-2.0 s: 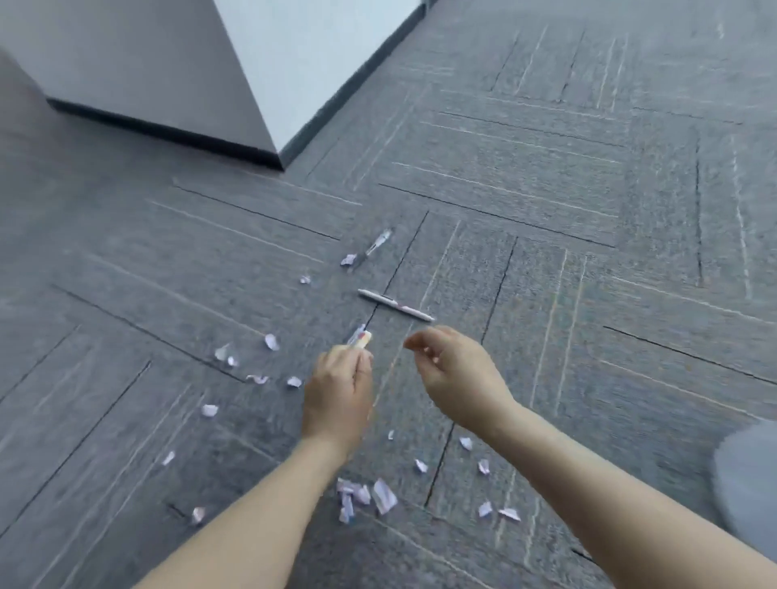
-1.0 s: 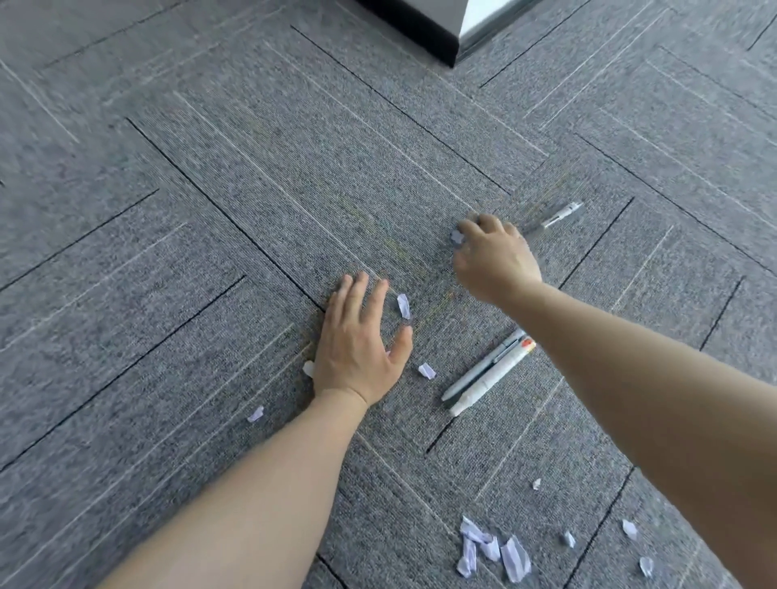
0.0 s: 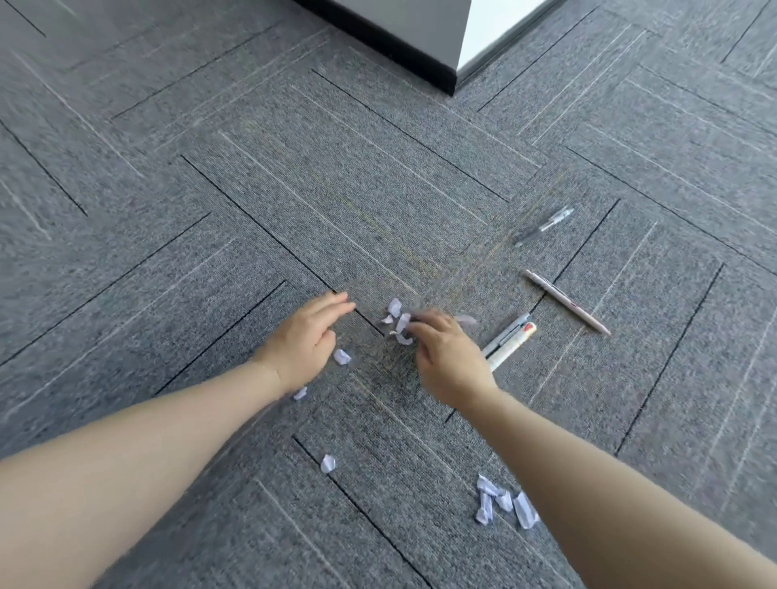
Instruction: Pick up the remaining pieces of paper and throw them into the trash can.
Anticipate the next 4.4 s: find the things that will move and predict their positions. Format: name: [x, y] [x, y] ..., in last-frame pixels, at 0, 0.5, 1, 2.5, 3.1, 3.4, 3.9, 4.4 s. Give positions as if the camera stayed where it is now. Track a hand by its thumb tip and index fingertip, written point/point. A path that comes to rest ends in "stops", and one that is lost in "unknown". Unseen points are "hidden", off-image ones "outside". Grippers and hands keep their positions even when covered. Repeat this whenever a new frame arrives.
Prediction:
bunch of white paper scraps: [505, 503] [505, 503] hidden [467, 493] [468, 490] [472, 491] [454, 489] [467, 441]
left hand: [330, 325]/[353, 299] [352, 390]/[374, 375] [348, 434]/[361, 395] [452, 517]/[464, 458] [452, 491]/[457, 438] [462, 501]/[465, 442] [459, 529]/[455, 445] [469, 432]/[449, 426]
right hand: [418, 340]/[404, 316] [403, 370]/[390, 355] [400, 384]/[384, 354] [505, 519]/[498, 472] [573, 518]/[589, 478] [542, 525]/[576, 485] [458, 522]/[480, 447] [471, 426]/[479, 415]

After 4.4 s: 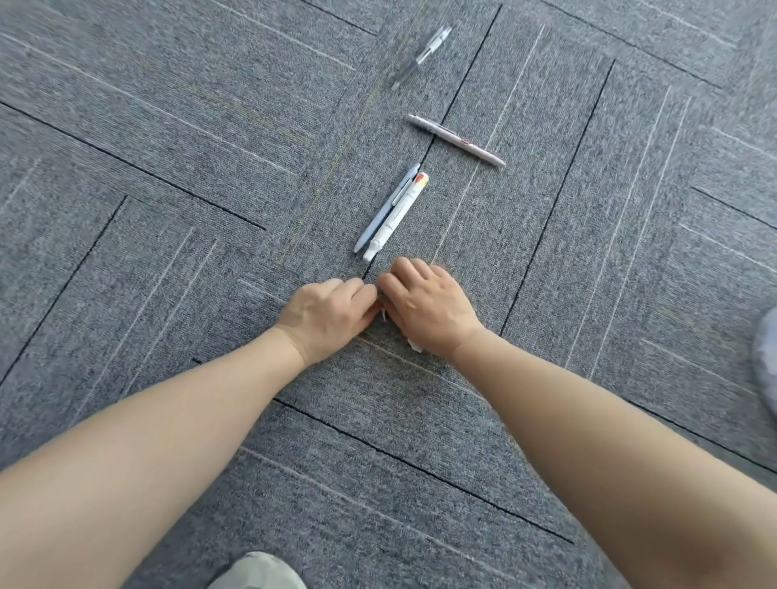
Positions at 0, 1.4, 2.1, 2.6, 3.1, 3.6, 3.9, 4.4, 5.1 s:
bunch of white paper scraps: [386, 313] outside hidden hidden hidden hidden hidden hidden hidden
few small white paper scraps: hidden hidden [471, 358] [405, 337] [376, 318] [366, 317] [583, 305] outside hidden
left hand: [377, 301]/[357, 302] outside [612, 225]/[592, 238] [380, 337]/[350, 299] [329, 317]/[321, 329] [312, 334]/[300, 331] [323, 316]/[317, 321] outside [755, 170]/outside
right hand: [379, 295]/[387, 284] outside [672, 275]/[658, 279] [411, 344]/[436, 324] [419, 324]/[414, 328] [378, 308]/[382, 320] [424, 290]/[423, 304] outside outside

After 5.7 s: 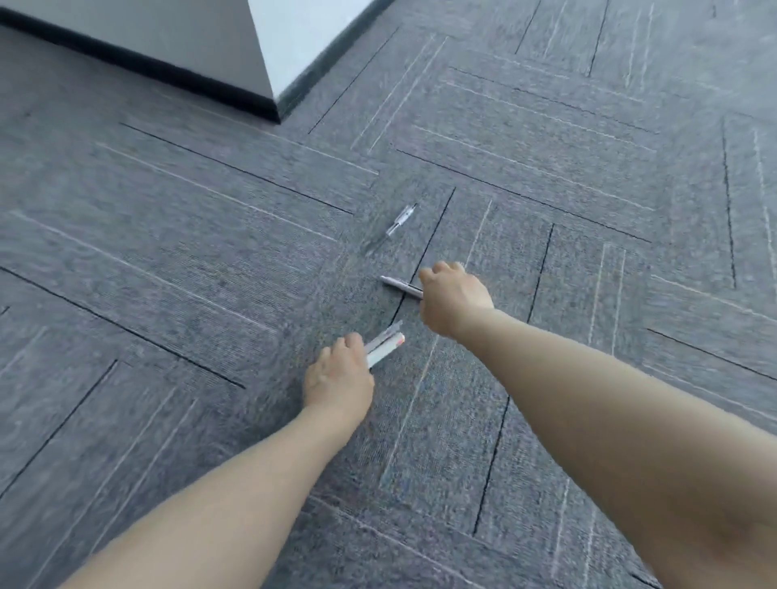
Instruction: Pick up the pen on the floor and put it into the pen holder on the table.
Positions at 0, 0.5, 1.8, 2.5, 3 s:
white and gray pair of pens: [371, 352] [331, 325] hidden hidden hidden
pale pink pen: [419, 293] [397, 238] hidden hidden hidden
left hand: [369, 361]/[356, 347] [325, 329]/[317, 322] unknown
right hand: [430, 296]/[424, 278] [383, 240]/[379, 227] unknown

